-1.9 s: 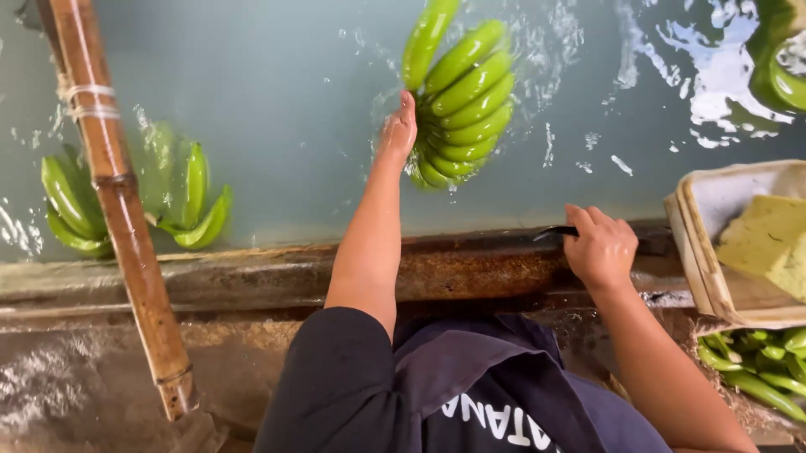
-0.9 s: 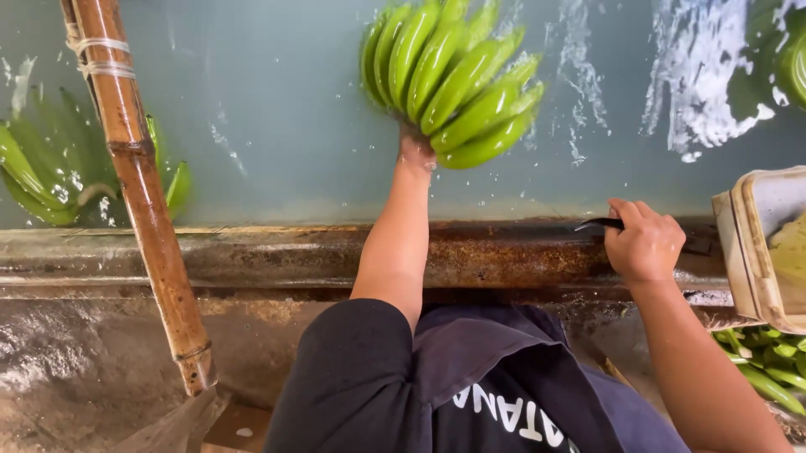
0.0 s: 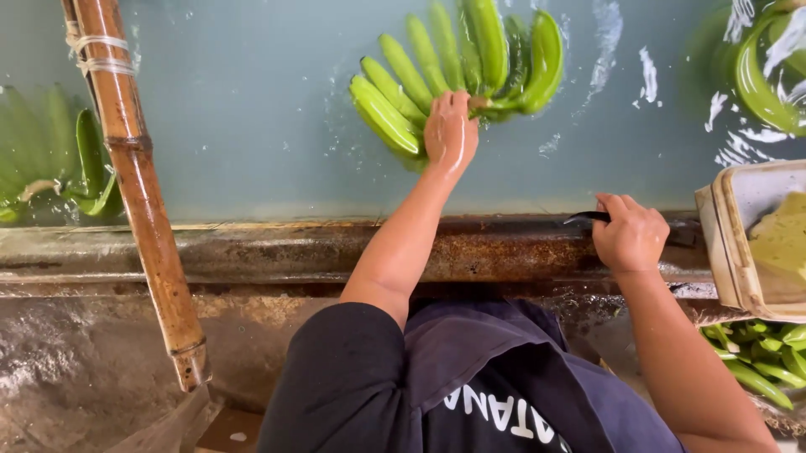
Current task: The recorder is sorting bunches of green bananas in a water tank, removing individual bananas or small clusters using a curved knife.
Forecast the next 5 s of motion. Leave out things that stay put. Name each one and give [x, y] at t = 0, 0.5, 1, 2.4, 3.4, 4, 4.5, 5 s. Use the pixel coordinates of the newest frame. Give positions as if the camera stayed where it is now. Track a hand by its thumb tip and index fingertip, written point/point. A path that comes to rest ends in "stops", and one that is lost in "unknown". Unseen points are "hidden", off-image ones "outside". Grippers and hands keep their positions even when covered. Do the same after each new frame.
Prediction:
curved black knife: [604, 218] [613, 216] [618, 218] [591, 190] [666, 109] [642, 163] [618, 220] [621, 218]
bunch of green bananas: [456, 78] [452, 105] [442, 127] [413, 139] [379, 124] [203, 88] stops
bunch of green bananas: [766, 69] [766, 69] [766, 69] [766, 69] [744, 80] [688, 73] [557, 85] [517, 86]
left hand: [477, 123]/[468, 105] [443, 113]/[456, 127] [448, 122]/[444, 133] [420, 123]/[441, 121] [343, 138]/[360, 146] [317, 172]/[307, 161] [506, 144]/[503, 105] [538, 104]/[505, 96]
right hand: [602, 209]/[599, 202] [612, 214]/[608, 200] [615, 215]/[613, 204] [561, 184]/[582, 157] [639, 105]/[694, 80] [616, 160]/[626, 124] [612, 216]/[612, 191] [612, 218]/[615, 205]

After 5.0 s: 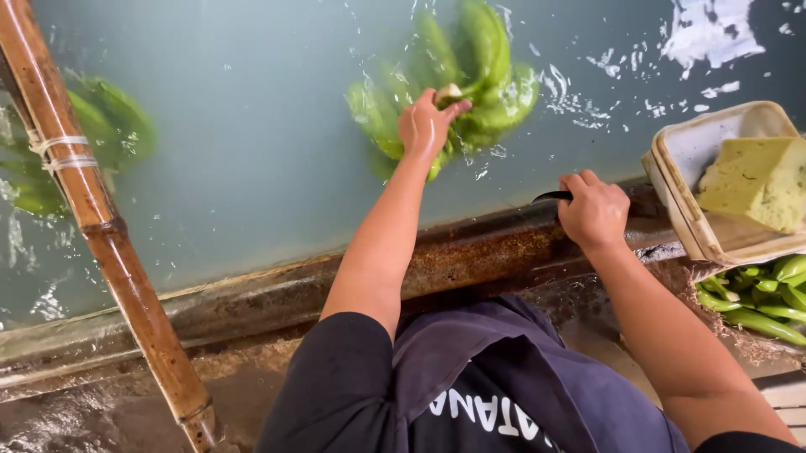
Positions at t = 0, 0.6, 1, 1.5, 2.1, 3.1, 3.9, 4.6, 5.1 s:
curved black knife: [572, 196] [577, 193] [579, 191] [578, 191] [533, 156] hidden [488, 84] [568, 127] [455, 194]
bunch of green bananas: [443, 94] [394, 113] [386, 119] [385, 116] [370, 128] [403, 128] [420, 128] [413, 128] [399, 101]
left hand: [470, 106]/[440, 104] [333, 108]/[373, 105] [334, 126]/[365, 113] [351, 140]/[367, 128] [316, 162]/[335, 144] [341, 124]/[362, 109] [358, 113]/[384, 121] [433, 147]/[422, 154] [413, 164]/[403, 137]
right hand: [564, 198]/[563, 185] [570, 191]/[568, 180] [576, 190]/[575, 180] [575, 189]/[573, 182] [509, 156]/[505, 138] [427, 132]/[435, 104] [471, 66]/[481, 77] [561, 117]/[560, 86] [436, 177]/[438, 193]

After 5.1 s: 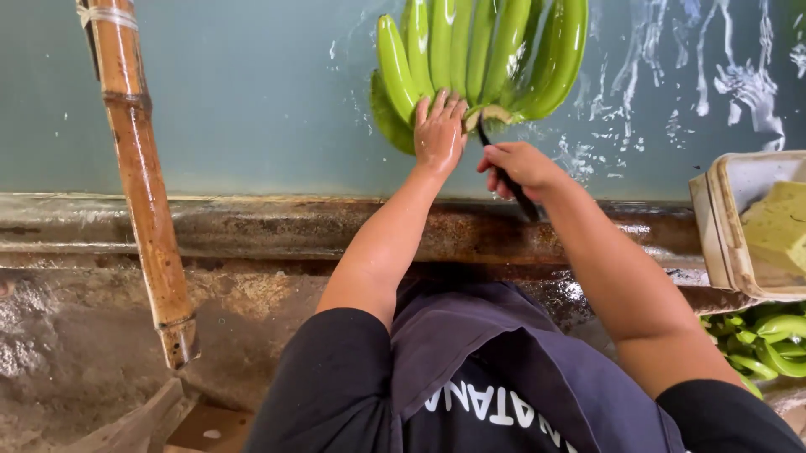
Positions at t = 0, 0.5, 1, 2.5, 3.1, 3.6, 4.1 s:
curved black knife: [502, 170] [496, 162] [483, 158] [507, 84] [475, 87] [498, 106] hidden
bunch of green bananas: [479, 60] [475, 64] [466, 69] [454, 98] [451, 99] [468, 108] [461, 105]
left hand: [464, 133]/[463, 103] [453, 128]/[459, 103] [455, 128]/[458, 100] [397, 98]/[379, 91] [388, 97]/[375, 86] [398, 99]/[386, 89] [381, 99]/[366, 94]
right hand: [490, 148]/[485, 166] [483, 130]/[481, 150] [475, 122]/[473, 142] [457, 88]/[481, 97] [426, 113]/[446, 110] [444, 135]/[463, 138] [659, 127]/[683, 107]

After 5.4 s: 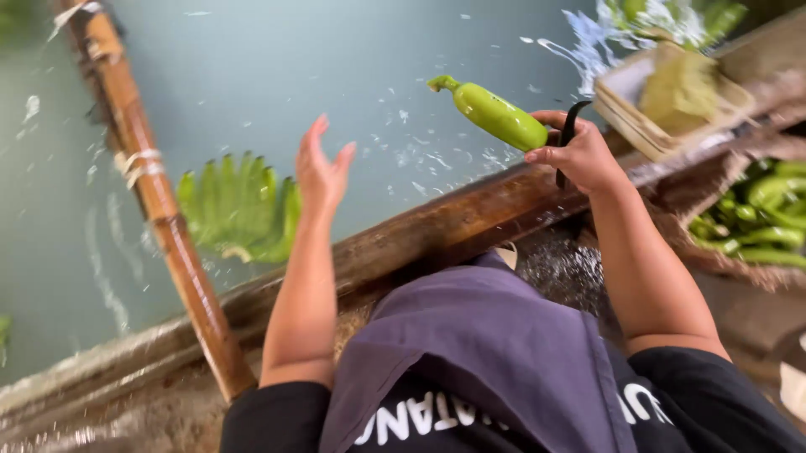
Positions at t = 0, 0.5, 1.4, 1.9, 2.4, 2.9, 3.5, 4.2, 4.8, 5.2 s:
curved black knife: [567, 136] outside [757, 361] outside hidden hidden [774, 329] [509, 91] [461, 30] [492, 109]
single green banana: [496, 116] [797, 266] outside outside outside outside outside hidden hidden hidden
bunch of green bananas: hidden outside outside outside outside outside outside outside outside [441, 23]
left hand: [353, 150]/[322, 119] [345, 222]/[331, 211] [359, 208]/[346, 199] [357, 208]/[345, 199] [352, 204]/[338, 192] [361, 210]/[343, 198] [369, 230]/[346, 220] [363, 218]/[363, 222] [378, 234]/[375, 237] [382, 230]/[380, 233]
right hand: [530, 157]/[530, 121] [764, 308]/[781, 288] [785, 341]/[781, 339] outside [705, 317]/[732, 314] [714, 318]/[715, 315] [798, 280]/outside [473, 85]/[471, 73] [446, 44]/[466, 29] [465, 123]/[457, 98]

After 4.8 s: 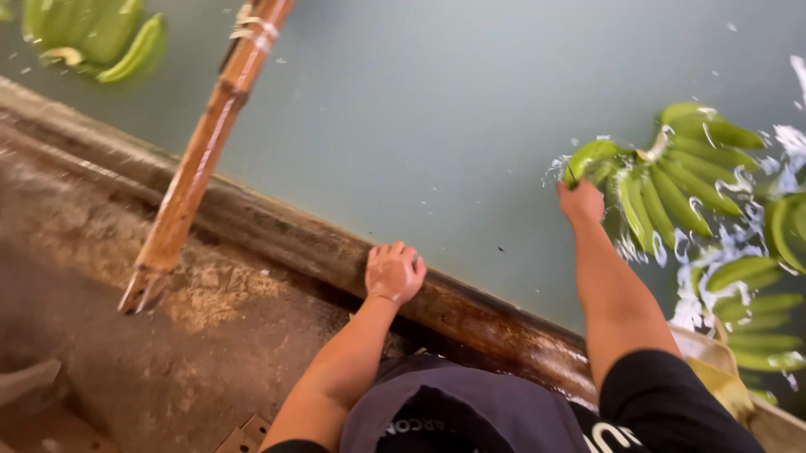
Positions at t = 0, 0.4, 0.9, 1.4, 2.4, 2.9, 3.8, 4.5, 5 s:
curved black knife: [573, 186] [550, 250] [579, 298] [582, 315] [580, 310] [589, 312] [591, 312] [529, 218] [500, 200]
bunch of green bananas: [667, 174] [574, 171] [531, 168] [499, 165] [463, 178] [460, 176] [459, 159] [440, 148] [436, 148]
left hand: [418, 259]/[410, 259] [420, 258]/[413, 258] [444, 249]/[439, 250] [486, 213]/[495, 186] [441, 170]/[449, 171] [433, 177]/[440, 176] [456, 165]/[465, 176] [424, 149]/[441, 155] [414, 158]/[432, 160]
right hand: [558, 184]/[575, 189] [525, 242]/[532, 221] [561, 284]/[567, 273] [569, 300]/[570, 293] [567, 298]/[570, 291] [577, 297]/[577, 295] [579, 300]/[581, 297] [521, 212]/[523, 217] [496, 171]/[497, 178]

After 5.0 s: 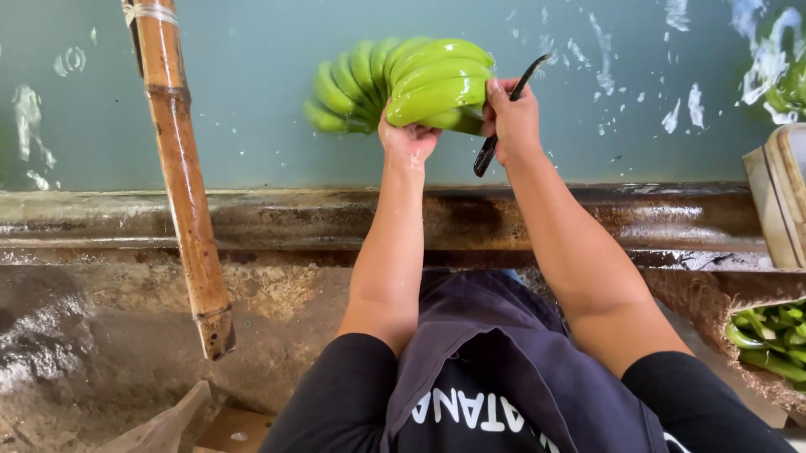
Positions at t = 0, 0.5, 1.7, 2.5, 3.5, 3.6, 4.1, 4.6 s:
curved black knife: [506, 113] [568, 137] [488, 147] [561, 75] [621, 71] [641, 61] [681, 80] outside
bunch of green bananas: [405, 86] [392, 84] [456, 65] [444, 68] [438, 58] [412, 58] [394, 82] [394, 82]
single green banana: hidden hidden hidden [589, 2] [589, 2] [589, 2] [658, 46] outside
left hand: [389, 100]/[412, 90] [415, 89]/[429, 95] [451, 111]/[438, 79] [455, 98]/[459, 104] [435, 95]/[434, 96] [403, 102]/[403, 101] [311, 127]/[303, 118] [656, 68]/[673, 51]
right hand: [490, 79]/[495, 86] [587, 92]/[568, 107] [492, 101]/[484, 110] [523, 35]/[552, 50] [597, 39]/[610, 38] [622, 26]/[652, 19] [649, 87]/[679, 65] outside

